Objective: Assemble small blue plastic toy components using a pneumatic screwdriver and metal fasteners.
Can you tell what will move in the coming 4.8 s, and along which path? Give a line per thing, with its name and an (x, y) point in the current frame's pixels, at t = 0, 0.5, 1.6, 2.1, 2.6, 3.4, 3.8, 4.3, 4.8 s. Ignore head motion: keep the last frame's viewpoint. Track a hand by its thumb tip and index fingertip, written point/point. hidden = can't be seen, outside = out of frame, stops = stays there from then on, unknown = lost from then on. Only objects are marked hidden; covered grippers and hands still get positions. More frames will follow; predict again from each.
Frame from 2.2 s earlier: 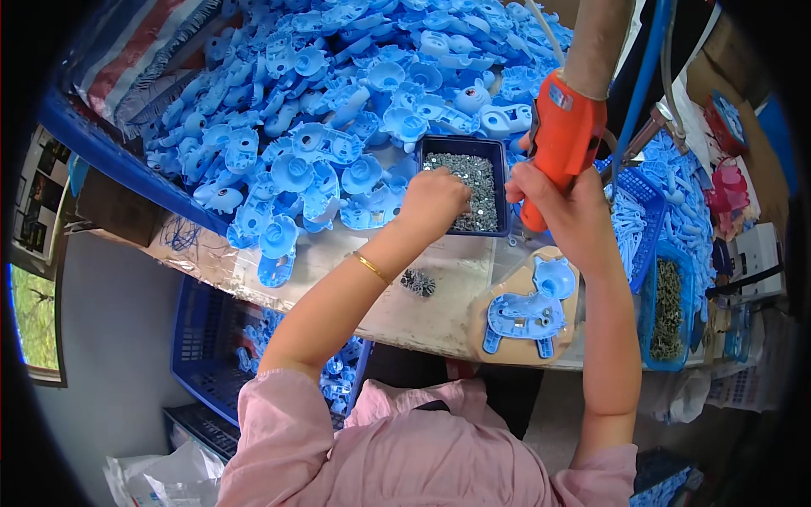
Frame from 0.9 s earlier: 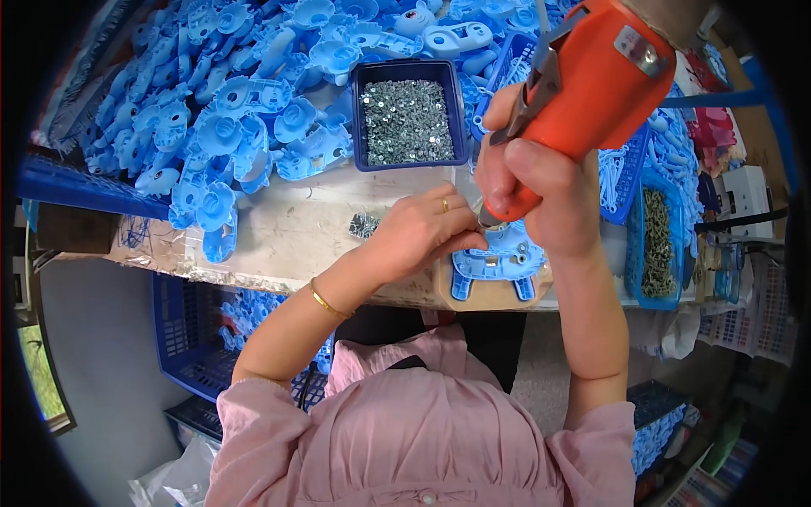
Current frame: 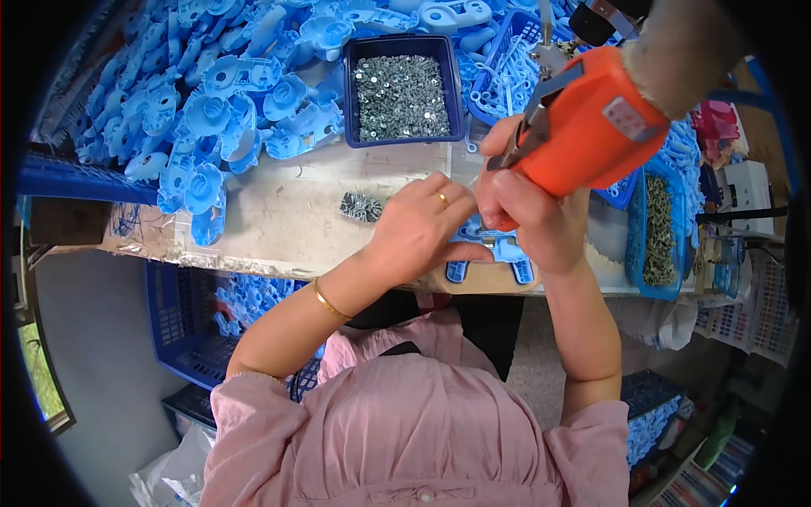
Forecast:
orange electric screwdriver: (580, 131) (560, 143) outside stops
black pneumatic screwdriver: hidden hidden (662, 103) (692, 132) (690, 144) (662, 140) (738, 132) outside outside
blue toy body shell with legs: (492, 243) (484, 245) (547, 235) (542, 235) (548, 243) (547, 253) (578, 275) (618, 246) (271, 342)
left hand: (486, 252)/(477, 210) (480, 261)/(472, 201) (502, 276)/(513, 253) (501, 267)/(508, 248) (496, 254)/(503, 243) (492, 239)/(490, 232) (372, 201)/(369, 193) (503, 271)/(503, 251) (252, 342)/(239, 302)
right hand: (495, 174)/(490, 143) (479, 180)/(481, 172) unknown

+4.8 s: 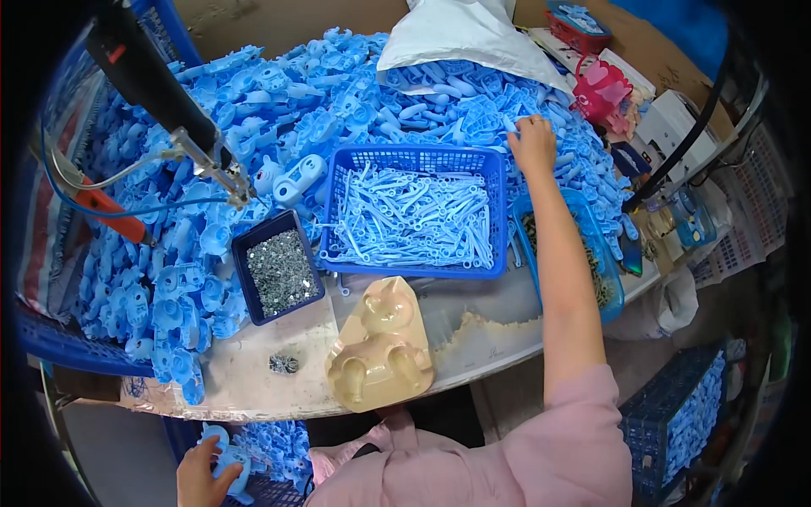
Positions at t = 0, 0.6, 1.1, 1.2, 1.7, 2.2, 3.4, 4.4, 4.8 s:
small blue toy leg piece: (514, 127) (436, 347) (362, 376) (352, 371) (336, 371) hidden (339, 373) stops
left hand: (233, 465)/(219, 441) (430, 363)/(436, 323) (361, 388)/(367, 366) (353, 387)/(357, 363) (338, 384)/(336, 363) (338, 396)/(340, 377) (341, 388)/(341, 365) (336, 386)/(331, 366) (338, 384)/(333, 364)
right hand: (514, 132)/(520, 124) (464, 305)/(463, 297) (515, 140)/(507, 138) (488, 127)/(476, 125) (416, 124)/(407, 110) (475, 121)/(462, 114) (430, 150)/(413, 133) (419, 142)/(417, 135) (505, 126)/(502, 102)

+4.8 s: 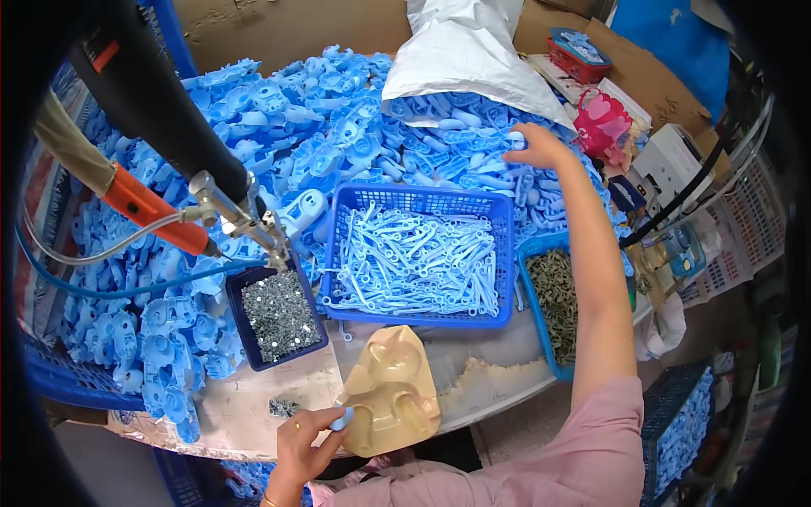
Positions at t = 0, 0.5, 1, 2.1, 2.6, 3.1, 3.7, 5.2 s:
small blue toy leg piece: (342, 420) (347, 427) (348, 435) (353, 440) (351, 436) (348, 412) (352, 417) (356, 420)
small blue toy leg piece: (514, 139) (541, 158) hidden hidden hidden hidden hidden hidden
left hand: (345, 430)/(340, 413) (347, 438)/(345, 422) (349, 444)/(348, 428) (355, 448)/(356, 436) (350, 445)/(351, 431) (350, 425)/(348, 404) (350, 434)/(350, 411) (356, 434)/(357, 416)
right hand: (512, 161)/(509, 135) (543, 166)/(536, 147) (587, 154)/(576, 152) (569, 173)/(570, 154) (471, 165)/(465, 149) (425, 202)/(404, 164) (507, 161)/(493, 130) (542, 157)/(544, 140)

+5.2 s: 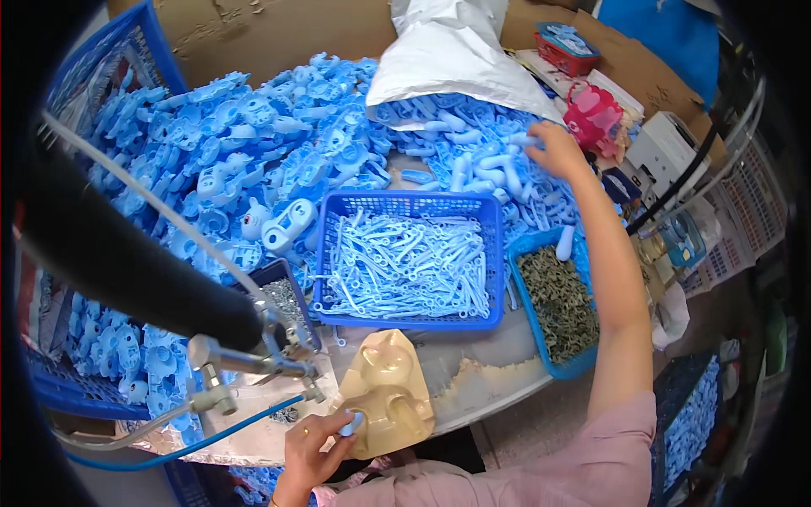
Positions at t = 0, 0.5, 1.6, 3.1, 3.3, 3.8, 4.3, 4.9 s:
blue toy body shell: (170, 410) (170, 410) (170, 410) (170, 410) (170, 410) (154, 400) (322, 426) (376, 398)
small blue toy leg piece: (351, 423) (356, 431) (364, 443) (351, 428) (349, 432) (349, 442) stops
small blue toy leg piece: hidden hidden (574, 212) (408, 404) (411, 411) (413, 411) hidden hidden
small blue toy leg piece: (525, 139) (588, 183) hidden hidden hidden hidden hidden hidden
left hand: (351, 437)/(351, 419) (348, 441)/(349, 426) (356, 451)/(357, 439) (358, 448)/(360, 431) (358, 448)/(357, 431) (169, 420)/(162, 414) (281, 459)/(284, 415) (362, 439)/(339, 397)
right hand: (528, 153)/(530, 136) (585, 191)/(586, 184) (573, 218)/(580, 212) (407, 395)/(389, 396) (401, 399)/(381, 395) (388, 403)/(378, 400) (345, 472)/(323, 423) (399, 419)/(372, 407)

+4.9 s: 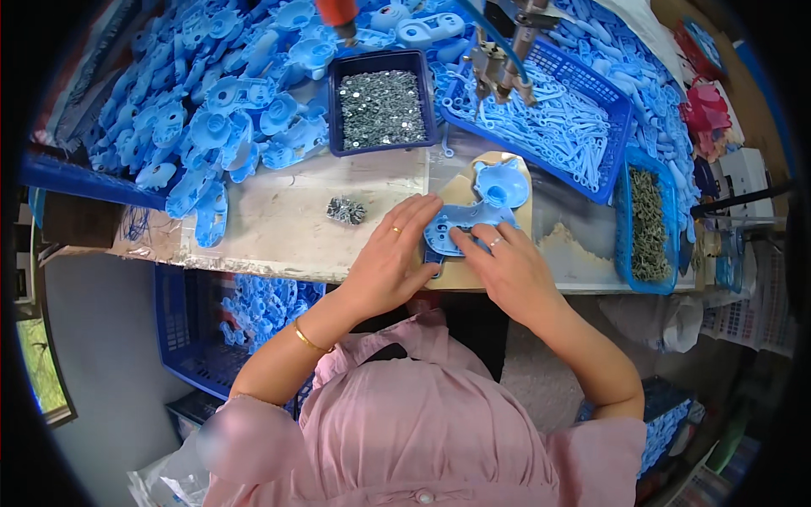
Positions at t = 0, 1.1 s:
left hand: (432, 267)/(441, 200) (447, 266)/(462, 225)
right hand: (482, 258)/(463, 231) (566, 145)/(564, 137)

